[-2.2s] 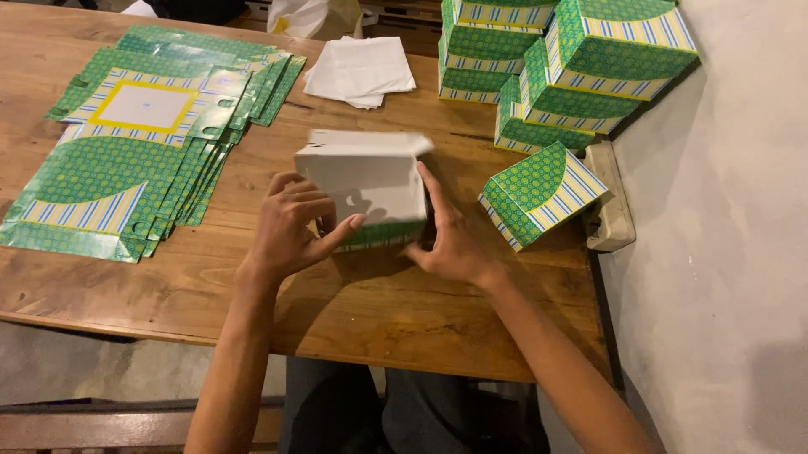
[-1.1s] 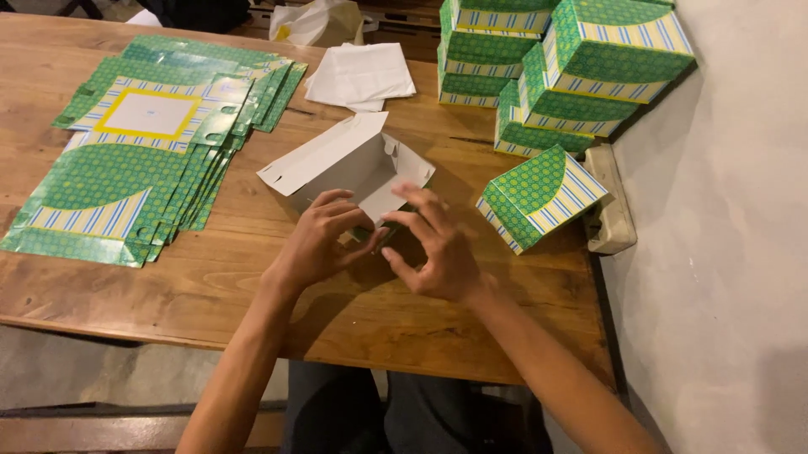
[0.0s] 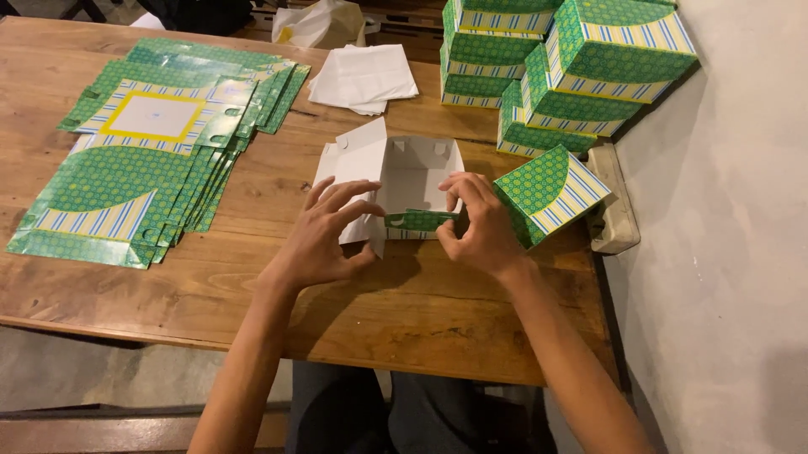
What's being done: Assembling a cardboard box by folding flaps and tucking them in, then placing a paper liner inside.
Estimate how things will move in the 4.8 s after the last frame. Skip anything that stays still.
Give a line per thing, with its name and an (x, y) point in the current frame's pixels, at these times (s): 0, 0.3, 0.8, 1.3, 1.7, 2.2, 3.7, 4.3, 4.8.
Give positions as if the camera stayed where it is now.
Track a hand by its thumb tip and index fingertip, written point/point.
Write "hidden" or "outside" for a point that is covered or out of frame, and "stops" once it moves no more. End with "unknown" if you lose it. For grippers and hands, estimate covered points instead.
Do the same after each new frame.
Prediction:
left hand: (370, 252)/(380, 220) (372, 252)/(387, 217) (374, 217)/(367, 217) (363, 202)/(355, 208) (382, 219)/(382, 218) (388, 226)/(394, 220) (393, 250)/(396, 223) (385, 251)/(394, 228) (384, 250)/(394, 226)
right hand: (453, 222)/(454, 215) (431, 228)/(413, 203) (438, 215)/(434, 208) (439, 216)/(438, 213) (411, 240)/(404, 238) (398, 239)/(401, 241) (402, 234)/(408, 227) (399, 236)/(404, 234) (399, 238)/(407, 233)

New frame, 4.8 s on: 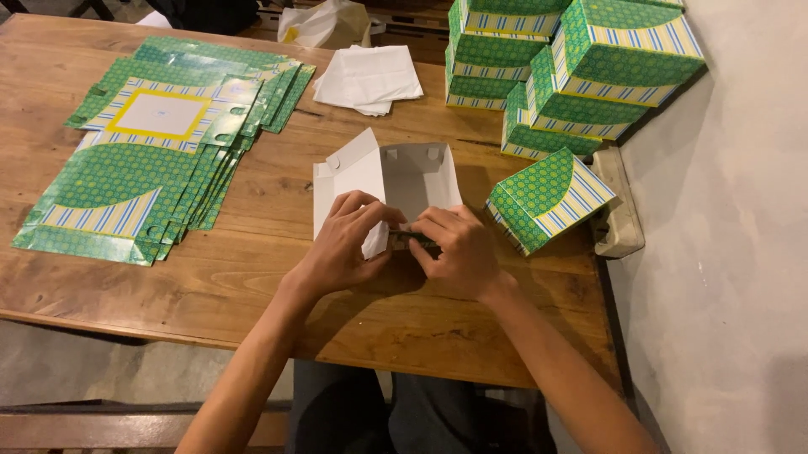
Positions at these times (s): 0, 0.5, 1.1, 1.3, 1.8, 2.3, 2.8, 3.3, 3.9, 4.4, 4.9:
green patterned box with hinged lid and white interior: (395, 192) (393, 196) (403, 234) (402, 230) (399, 223) (398, 221) (400, 221) (401, 221) (404, 221) (402, 221) (407, 216)
closed green patterned box: (550, 201) (550, 201) (550, 201) (550, 201) (550, 201) (550, 201) (550, 201) (563, 190) (549, 175) stops
left hand: (387, 250)/(398, 226) (393, 251)/(397, 237) (367, 256)/(361, 264) (371, 265)/(363, 273) (337, 205)/(347, 220) (335, 206)/(343, 223) (337, 205)/(346, 224) (338, 207)/(348, 225) (336, 209)/(350, 217) (351, 192)/(337, 184) (355, 203)/(345, 154)
right hand: (403, 239)/(410, 234) (436, 209)/(435, 198) (453, 201)/(453, 193) (447, 209)/(451, 201) (459, 189)/(463, 188) (463, 198)/(455, 191) (494, 193)/(500, 200) (471, 234)/(471, 238) (471, 243)/(472, 226) (456, 190)/(459, 231) (456, 181)/(451, 180)

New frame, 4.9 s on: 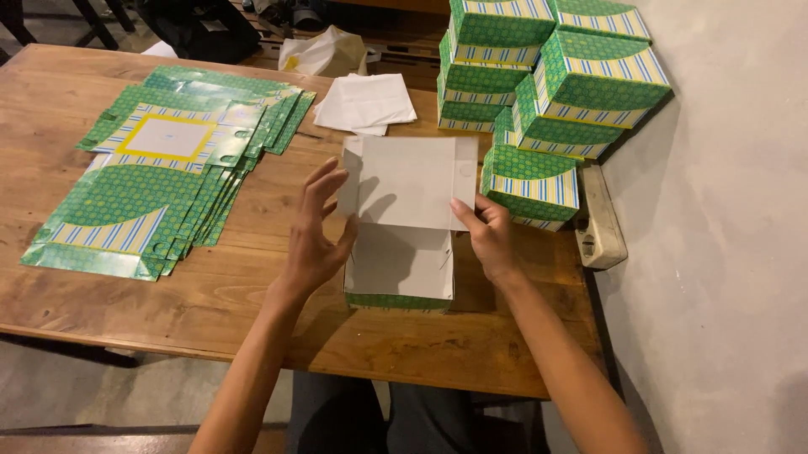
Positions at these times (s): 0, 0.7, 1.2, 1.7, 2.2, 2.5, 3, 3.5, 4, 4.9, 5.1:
green patterned box with hinged lid and white interior: (403, 230) (406, 233) (412, 223) (423, 216) (411, 217) stops
left hand: (353, 218)/(345, 172) (375, 243)/(371, 239) (489, 217)/(469, 219) (440, 173)/(439, 170) (434, 191)/(433, 189) (442, 201)/(441, 196) (449, 202)/(452, 201) (454, 207)/(451, 200) (458, 211)/(451, 208) (460, 221)/(464, 204) (463, 229)/(472, 197)
right hand: (448, 197)/(443, 196) (450, 204)/(455, 205) (473, 208)/(464, 199) (464, 198)/(460, 202) (473, 200)/(474, 195) (474, 198)/(478, 194) (469, 202)/(471, 198) (469, 204)/(470, 199) (466, 206)/(469, 203) (460, 205)/(472, 200) (465, 201)/(478, 198)

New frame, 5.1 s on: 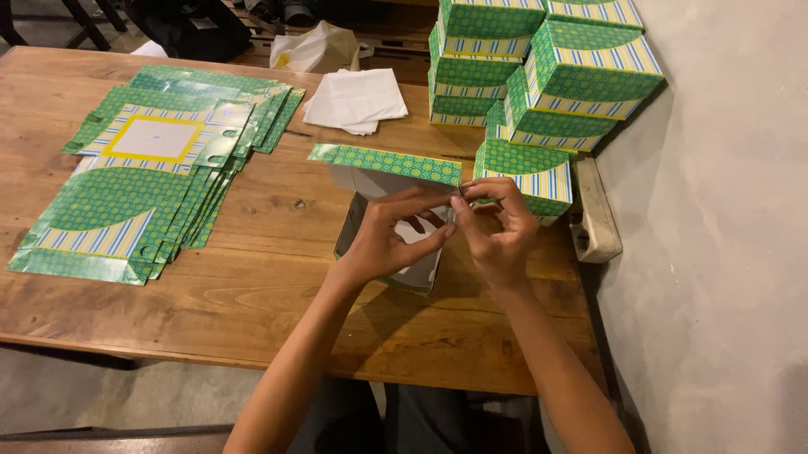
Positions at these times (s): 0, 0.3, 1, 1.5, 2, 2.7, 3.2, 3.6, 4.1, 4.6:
green patterned box with hinged lid and white interior: (394, 217) (400, 215) (421, 216) (417, 189) (426, 178) (431, 175) (435, 182) stops
left hand: (450, 227)/(459, 194) (450, 229)/(461, 193) (377, 172)/(376, 168) (407, 192)/(413, 193) (429, 204)/(432, 194) (433, 198)/(434, 190) (436, 203)/(434, 193) (440, 202)/(438, 195) (441, 205)/(438, 195) (441, 204)/(441, 201)
right hand: (453, 198)/(466, 195) (469, 187)/(474, 188) (493, 175)/(504, 162) (450, 198)/(439, 197) (456, 188)/(449, 191) (462, 191)/(465, 182) (453, 198)/(457, 189) (447, 199)/(454, 190) (454, 200)/(458, 191) (452, 202)/(450, 195)

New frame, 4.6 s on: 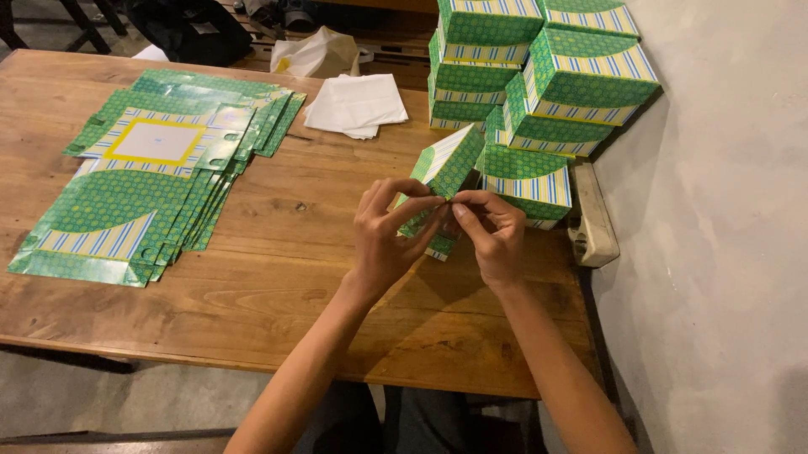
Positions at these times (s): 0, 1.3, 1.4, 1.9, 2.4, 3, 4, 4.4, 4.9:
green patterned box with hinged lid and white interior: (439, 187) (415, 188) (411, 187) (409, 211) (406, 221) (396, 236) (387, 211) (417, 173) (452, 161)
left hand: (442, 207)/(442, 204) (365, 164)/(363, 164) (365, 161)/(361, 161) (380, 180)/(354, 155) (360, 180)/(358, 146) (375, 198)/(355, 164) (370, 279)/(344, 193) (402, 225)/(380, 150) (437, 202)/(413, 137)
right hand: (452, 205)/(451, 198) (386, 275)/(385, 262) (384, 279)/(379, 267) (383, 289)/(369, 288) (464, 188)/(474, 165) (435, 214)/(447, 190) (432, 215)/(447, 176) (434, 214)/(427, 187) (409, 233)/(394, 222)

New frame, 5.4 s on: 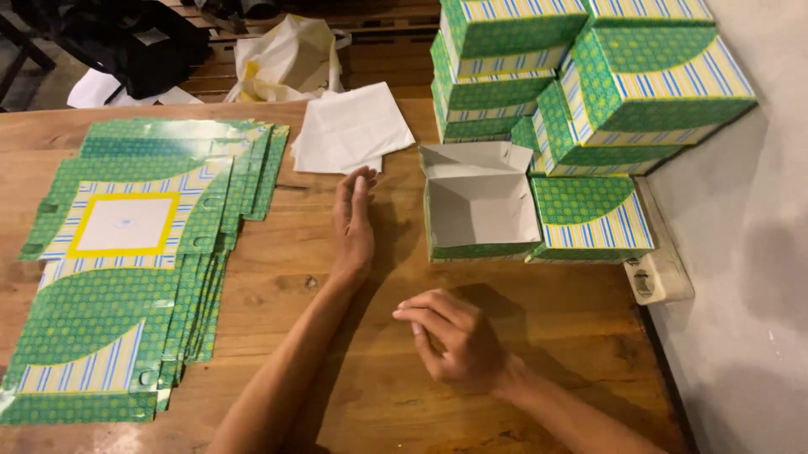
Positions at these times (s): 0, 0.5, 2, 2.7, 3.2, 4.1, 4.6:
white paper liner sheet: (352, 127) (348, 127) (382, 221) (408, 243) (387, 283) (414, 337) (418, 334)
left hand: (358, 185)/(369, 169) (310, 179)/(300, 161) (365, 230)/(357, 209) (358, 237)/(360, 231) (370, 249)/(366, 254) (418, 303)/(407, 301) (408, 295)/(405, 288)
right hand: (416, 320)/(398, 316) (343, 169)/(343, 149) (393, 203)/(398, 204) (534, 277)/(507, 274) (417, 369)/(432, 341) (470, 317)/(464, 288) (479, 309)/(468, 309)

